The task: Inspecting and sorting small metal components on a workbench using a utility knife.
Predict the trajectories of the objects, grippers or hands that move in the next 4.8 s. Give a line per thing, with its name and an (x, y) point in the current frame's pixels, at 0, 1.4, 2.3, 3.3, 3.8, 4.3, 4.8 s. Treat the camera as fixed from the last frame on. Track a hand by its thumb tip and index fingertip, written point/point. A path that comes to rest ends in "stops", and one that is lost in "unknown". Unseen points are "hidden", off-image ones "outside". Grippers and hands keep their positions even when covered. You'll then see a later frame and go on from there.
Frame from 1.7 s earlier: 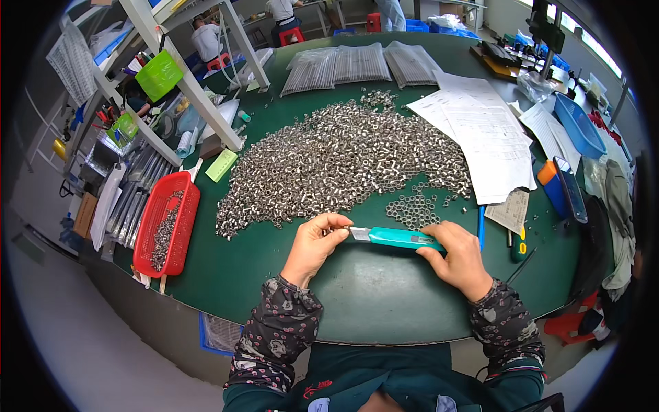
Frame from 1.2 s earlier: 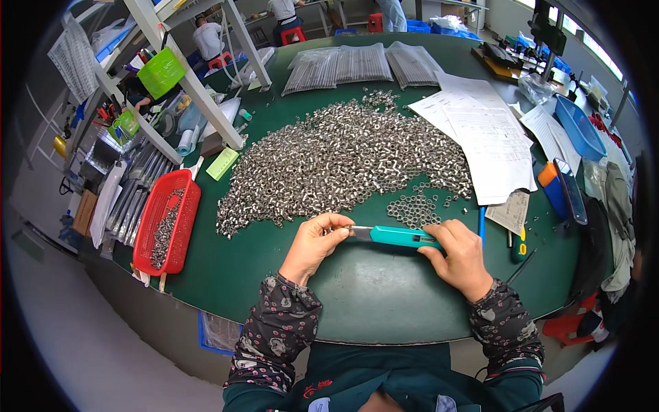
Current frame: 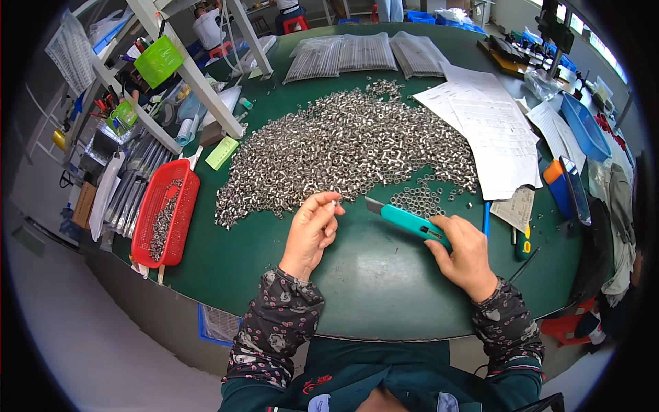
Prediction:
teal utility knife: (408, 221) (402, 230) (397, 238) stops
small metal ring: (336, 203) (344, 211) (350, 218) stops
left hand: (331, 206)/(337, 197) (338, 211)/(344, 206) (346, 216)/(350, 211) (340, 212)/(347, 206) (343, 214)/(348, 207) (348, 221)/(349, 214) (342, 214)/(347, 211)
right hand: (432, 243)/(436, 223) (423, 248)/(426, 230) (419, 254)/(418, 240) (422, 252)/(424, 232) (420, 255)/(420, 239) stops

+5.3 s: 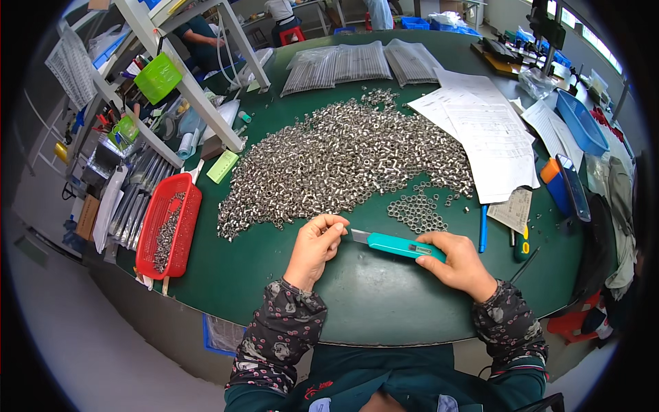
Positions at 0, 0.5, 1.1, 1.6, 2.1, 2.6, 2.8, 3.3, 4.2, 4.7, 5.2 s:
teal utility knife: (396, 246) (410, 215) (432, 186) (424, 192) (416, 195) (422, 192) (420, 188) (422, 189) (425, 190) (420, 204) (399, 234)
small metal ring: hidden hidden hidden hidden hidden hidden hidden hidden hidden (363, 203) (348, 211)
left hand: (341, 223)/(346, 222) (406, 279)/(396, 255) (352, 219)/(352, 229) (378, 264)/(373, 260) (234, 360)/(230, 358) (253, 308)/(256, 284) (312, 255)/(322, 246) (350, 243)/(350, 222) (376, 211)/(375, 198) (361, 204)/(360, 205) (340, 210)/(348, 208)
right hand: (420, 260)/(419, 244) (429, 235)/(432, 218) (445, 212)/(448, 199) (438, 215)/(442, 200) (431, 216)/(434, 203) (434, 212)/(439, 200) (434, 208)/(438, 195) (436, 210)/(440, 196) (438, 212)/(442, 199) (435, 222)/(439, 207) (419, 251)/(420, 235)

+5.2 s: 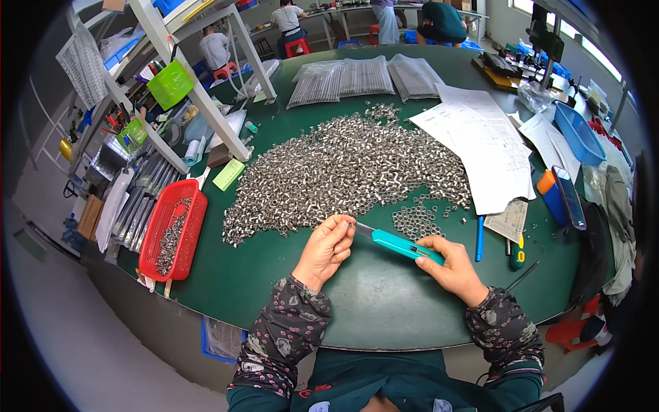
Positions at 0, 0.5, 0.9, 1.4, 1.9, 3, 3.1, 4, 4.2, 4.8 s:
teal utility knife: (399, 245) (396, 251) (395, 253) (396, 252) (395, 252) (394, 255) (394, 255) (394, 261) (398, 261) (404, 257)
small metal ring: (350, 222) (352, 231) (352, 234) (352, 234) (350, 236) (349, 238) (348, 238) (348, 250) (350, 256) (359, 264)
left hand: (343, 222)/(350, 220) (347, 229)/(353, 224) (347, 231)/(354, 229) (347, 230)/(353, 231) (347, 229)/(351, 233) (346, 227)/(348, 241) (345, 227)/(347, 243) (348, 230)/(347, 252) (355, 237)/(351, 257) (365, 249)/(351, 264)
right hand: (418, 262)/(420, 246) (415, 266)/(415, 254) (416, 267)/(416, 255) (417, 267)/(417, 252) (417, 266)/(419, 249) (417, 267)/(420, 249) (417, 267)/(420, 249) (417, 273)/(417, 261) (424, 269)/(423, 254) (438, 259)/(432, 244)

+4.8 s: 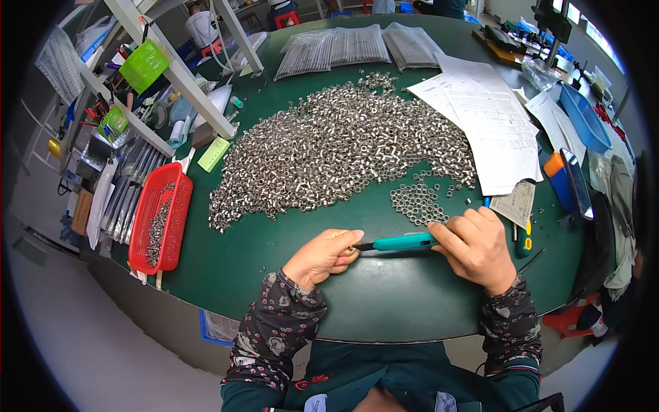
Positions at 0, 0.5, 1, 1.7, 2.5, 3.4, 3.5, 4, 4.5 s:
teal utility knife: (404, 242) (404, 233) (396, 237) (396, 234) (401, 232) (395, 238) (394, 239) (400, 229) (394, 237)
small metal ring: (354, 247) (345, 225) (344, 217) (345, 218) (331, 204) (347, 215) (347, 217) (340, 213) (347, 217)
left hand: (360, 231)/(345, 248) (342, 213)/(341, 236) (340, 215)/(341, 211) (339, 216)/(343, 217) (324, 204)/(334, 197) (343, 214)/(348, 207) (343, 214)/(348, 210) (336, 211)/(340, 212) (343, 213)/(347, 213)
right hand: (441, 245)/(435, 228) (438, 242)/(436, 224) (420, 252)/(420, 237) (422, 248)/(425, 229) (425, 251)/(428, 228) (417, 255)/(420, 237) (417, 255)/(418, 239) (423, 251)/(428, 230) (417, 255)/(420, 238)

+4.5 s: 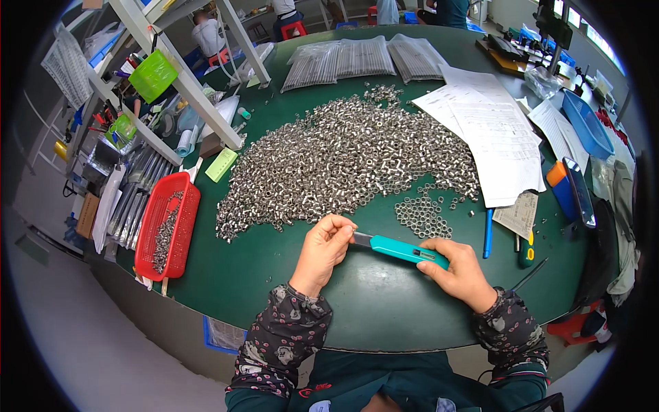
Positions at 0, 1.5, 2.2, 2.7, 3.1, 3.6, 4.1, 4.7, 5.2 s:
teal utility knife: (398, 249) (399, 246) (406, 236) (432, 206) (430, 209) (428, 210) (420, 218) (400, 246) (397, 251)
small metal ring: hidden hidden hidden hidden hidden hidden (349, 202) (344, 223) (349, 232)
left hand: (348, 226)/(352, 226) (346, 224)/(348, 218) (348, 230)/(352, 225) (350, 220)/(352, 222) (382, 212)/(385, 200) (380, 213)/(379, 203) (348, 206)/(351, 206) (340, 224)/(343, 216) (346, 230)/(350, 225)
right hand: (420, 268)/(424, 250) (421, 264)/(425, 246) (429, 256)/(436, 236) (445, 234)/(450, 221) (445, 236)/(451, 220) (442, 238)/(448, 222) (436, 242)/(442, 226) (422, 263)/(422, 246) (420, 266)/(420, 252)

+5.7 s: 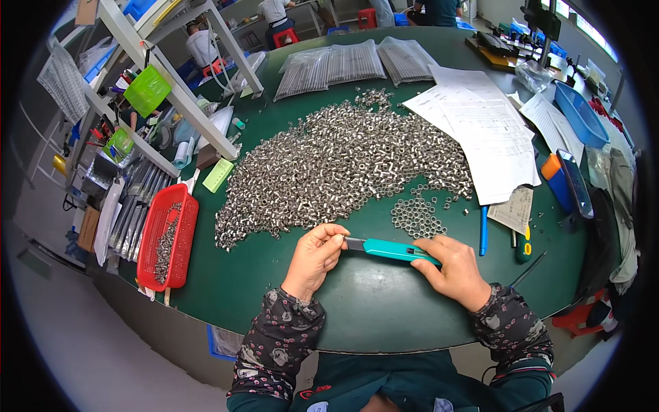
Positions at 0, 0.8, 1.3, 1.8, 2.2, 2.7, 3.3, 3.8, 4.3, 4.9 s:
teal utility knife: (392, 250) (393, 250) (393, 250) (391, 252) (392, 253) (394, 255) (398, 253) (396, 246) (394, 254) (400, 238)
small metal ring: (344, 238) (343, 238) (343, 238) (342, 241) (341, 245) (345, 258) (351, 262) (342, 235) (343, 240) (341, 234)
left hand: (339, 237)/(344, 232) (339, 236)/(346, 234) (339, 233)/(346, 237) (337, 232)/(345, 241) (337, 232)/(341, 248) (345, 244)/(337, 263) (353, 252)/(341, 270) (337, 234)/(338, 227) (342, 240)/(343, 234) (335, 233)/(340, 229)
right hand: (416, 263)/(418, 246) (418, 264)/(421, 244) (417, 264)/(421, 244) (417, 265)/(420, 245) (417, 266)/(420, 245) (425, 261)/(422, 239) (436, 251)/(427, 235) (421, 259)/(424, 238) (417, 266)/(415, 252) (426, 252)/(431, 230)

